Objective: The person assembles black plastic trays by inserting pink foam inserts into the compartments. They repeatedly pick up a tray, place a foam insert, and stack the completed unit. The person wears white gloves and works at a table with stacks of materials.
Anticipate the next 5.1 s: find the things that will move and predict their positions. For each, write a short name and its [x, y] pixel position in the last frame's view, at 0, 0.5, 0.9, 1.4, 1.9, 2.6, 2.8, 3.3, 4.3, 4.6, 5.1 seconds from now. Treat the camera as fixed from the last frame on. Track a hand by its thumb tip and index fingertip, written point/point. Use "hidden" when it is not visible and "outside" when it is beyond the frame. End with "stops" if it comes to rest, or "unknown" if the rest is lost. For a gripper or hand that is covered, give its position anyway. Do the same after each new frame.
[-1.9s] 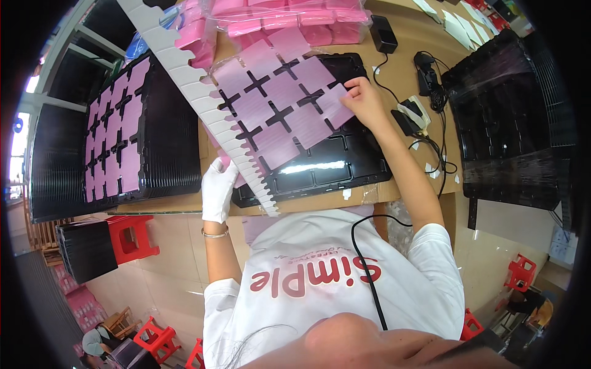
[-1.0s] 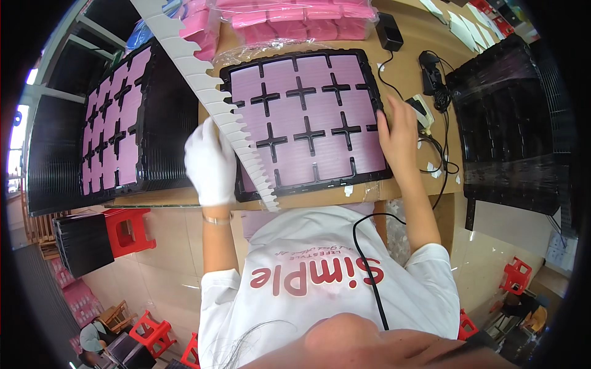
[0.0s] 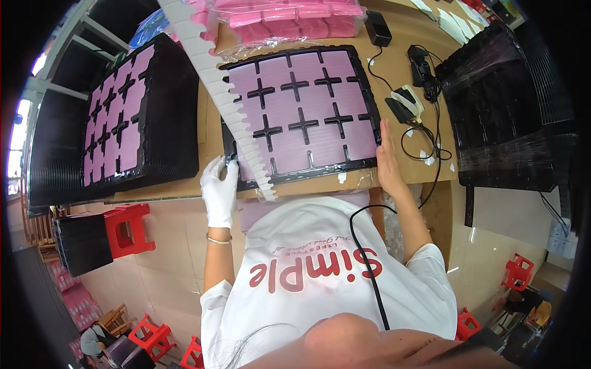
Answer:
pink foam insert sheet: [299, 109] [231, 84] [113, 105] [112, 123] stops
black plastic tray: [300, 113] [233, 87] [117, 107] [115, 125] stops
long white strip of adhesive tabs: [220, 88] [220, 88] [220, 88] [220, 88] [220, 88] [223, 120] [219, 127] [238, 117] [271, 84] [275, 90] [220, 110]
left hand: [232, 164]/[221, 156] [142, 119]/[127, 104] [68, 171]/[69, 162] [156, 165]/[153, 142] [179, 151]/[176, 135] [231, 166]/[234, 154] [235, 164]/[236, 150] [222, 152]/[220, 145] [232, 157]/[233, 147] [233, 161]/[231, 153] [224, 172]/[226, 168]
right hand: [379, 145]/[385, 120] [396, 142]/[397, 121] [391, 141]/[389, 122] [388, 141]/[392, 122] [319, 266]/[307, 268] [291, 200]/[287, 191] [267, 181]/[267, 174] [252, 136]/[255, 133] [242, 84]/[241, 83] [250, 164]/[252, 160] [251, 163]/[251, 159]

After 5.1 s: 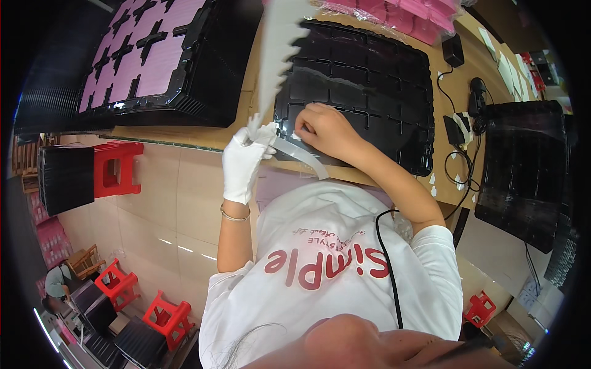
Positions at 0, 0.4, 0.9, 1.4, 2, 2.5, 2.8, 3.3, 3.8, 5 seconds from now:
long white strip of adhesive tabs: [277, 60] [307, 58] [379, 78] [305, 62] [269, 37] [288, 42] [309, 47] [318, 44] [317, 41] [176, 69]
left hand: [267, 132]/[268, 127] [280, 134]/[278, 132] [287, 135]/[289, 129] [318, 128]/[317, 121] [321, 123]/[319, 123] [322, 128]/[317, 122] [342, 131]/[337, 130] [350, 139]/[347, 134] [351, 139]/[342, 132] [330, 201]/[327, 199]
right hand: [300, 130]/[302, 126] [299, 132]/[304, 127] [311, 135]/[307, 131] [342, 152]/[345, 154] [408, 60]/[411, 61] [424, 80]/[421, 81] [348, 143]/[345, 137] [408, 152]/[412, 151] [411, 153]/[414, 152] [457, 239]/[460, 241]

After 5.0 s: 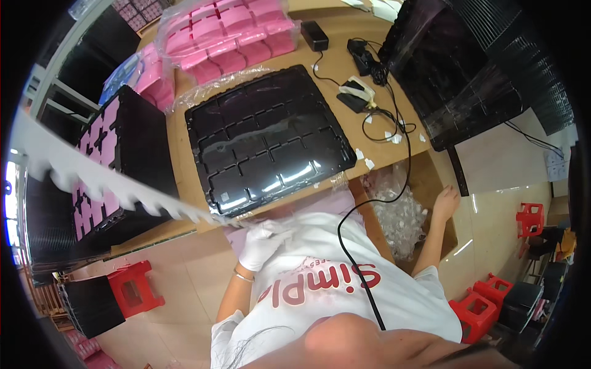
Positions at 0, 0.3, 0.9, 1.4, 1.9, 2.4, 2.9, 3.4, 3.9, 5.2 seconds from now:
pink foam insert sheet: hidden [220, 15] [216, 21] [203, 13] [226, 40] [249, 75] [264, 132] [266, 135] [266, 135] [264, 143]
long white strip of adhesive tabs: [120, 187] [180, 112] [198, 106] [178, 107] stops
left hand: [289, 230]/[286, 230] [277, 219]/[274, 212] [251, 254]/[250, 250] [154, 183]/[172, 182] [160, 91]/[189, 78] [201, 117]/[199, 123] [222, 195]/[216, 191] [203, 176]/[182, 167] [223, 124]/[210, 113] [223, 217]/[222, 222]
right hand: [447, 186]/[453, 185] [311, 49]/[307, 40] [247, 23]/[250, 20] outside [287, 18]/[282, 26] [311, 74]/[310, 70] [331, 147]/[337, 134] [343, 123]/[352, 105] [293, 91]/[297, 76] [348, 152]/[346, 132]

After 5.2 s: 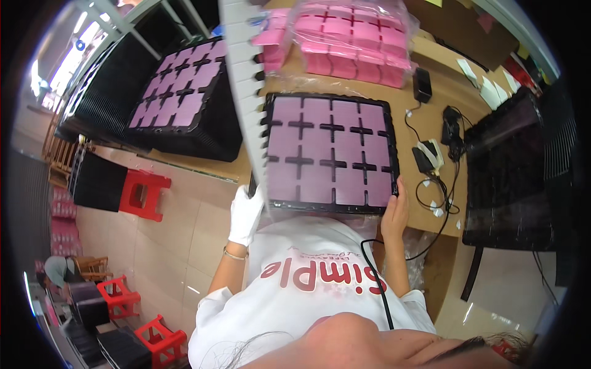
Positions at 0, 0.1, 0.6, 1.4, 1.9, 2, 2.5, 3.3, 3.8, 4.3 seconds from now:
black plastic tray: [329, 152] [317, 137] [166, 81] [176, 88] stops
pink foam insert sheet: [331, 149] [320, 135] [163, 77] [173, 85] stops
clear plastic wrap: [319, 86] [319, 86] [319, 86] [319, 86] [319, 86] [319, 86] [334, 126] [356, 131] [302, 116] [303, 129]
left hand: [263, 187]/[259, 191] [248, 169]/[245, 168] [103, 118]/[104, 127] [205, 115]/[206, 92] [263, 147]/[268, 130] [293, 153]/[293, 132] [312, 149]/[294, 119] [287, 113]/[286, 115] [231, 193]/[228, 181] [215, 193]/[222, 185]
right hand: [392, 196]/[400, 179] [393, 195]/[402, 179] [395, 194]/[402, 180] [391, 196]/[399, 182] [375, 166]/[389, 153] [363, 148]/[376, 139] [328, 143]/[328, 139] [365, 134]/[361, 133] [307, 84]/[307, 83] [280, 93]/[274, 85]

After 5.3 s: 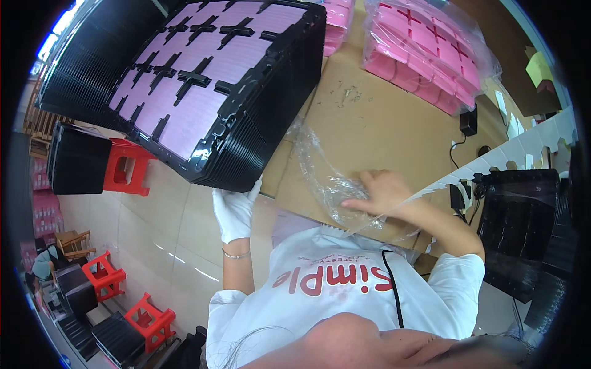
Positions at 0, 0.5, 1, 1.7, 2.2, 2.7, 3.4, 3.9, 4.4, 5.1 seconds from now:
black plastic tray: [203, 81] [202, 67] [200, 62] stops
pink foam insert sheet: [199, 77] [199, 63] [197, 57] stops
clear plastic wrap: [337, 189] [451, 159] [435, 171] [495, 248] [492, 219] outside [408, 248] stops
stack of empty black trays: [561, 221] [561, 221] [561, 221] [561, 221] [561, 221] [561, 221] [561, 221] [561, 221] [550, 253] [550, 258]
left hand: [213, 181]/[228, 164] [218, 172]/[237, 156] [205, 172]/[205, 184] [438, 279]/[440, 262] [519, 293]/[530, 271] [459, 250]/[468, 233] [451, 241]/[458, 225] [557, 262]/[561, 246] [562, 254]/[562, 246] unknown
right hand: [350, 208]/[361, 180] [478, 153]/[491, 145] [460, 171]/[459, 160] unknown

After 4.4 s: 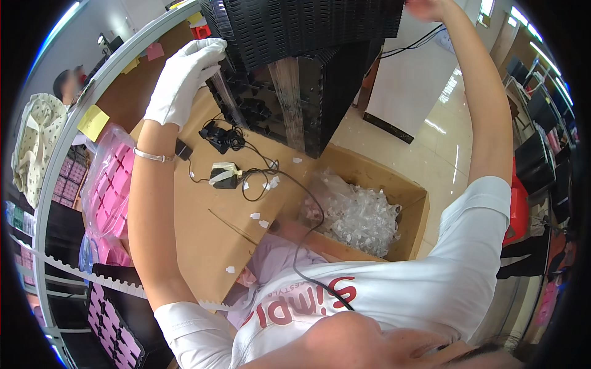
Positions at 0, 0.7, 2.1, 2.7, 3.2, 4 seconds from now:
stack of empty black trays: [305, 23] [304, 21] [220, 141] [185, 244] [182, 247] [161, 258]
left hand: [215, 47]/[223, 42] [193, 23]/[207, 23] [144, 175]/[146, 162] [178, 303]/[173, 296] [163, 305]/[164, 300] [201, 304]/[194, 296]
right hand: outside/[404, 2] outside outside [210, 141]/[204, 159] [208, 187]/[206, 199] [221, 175]/[216, 173]

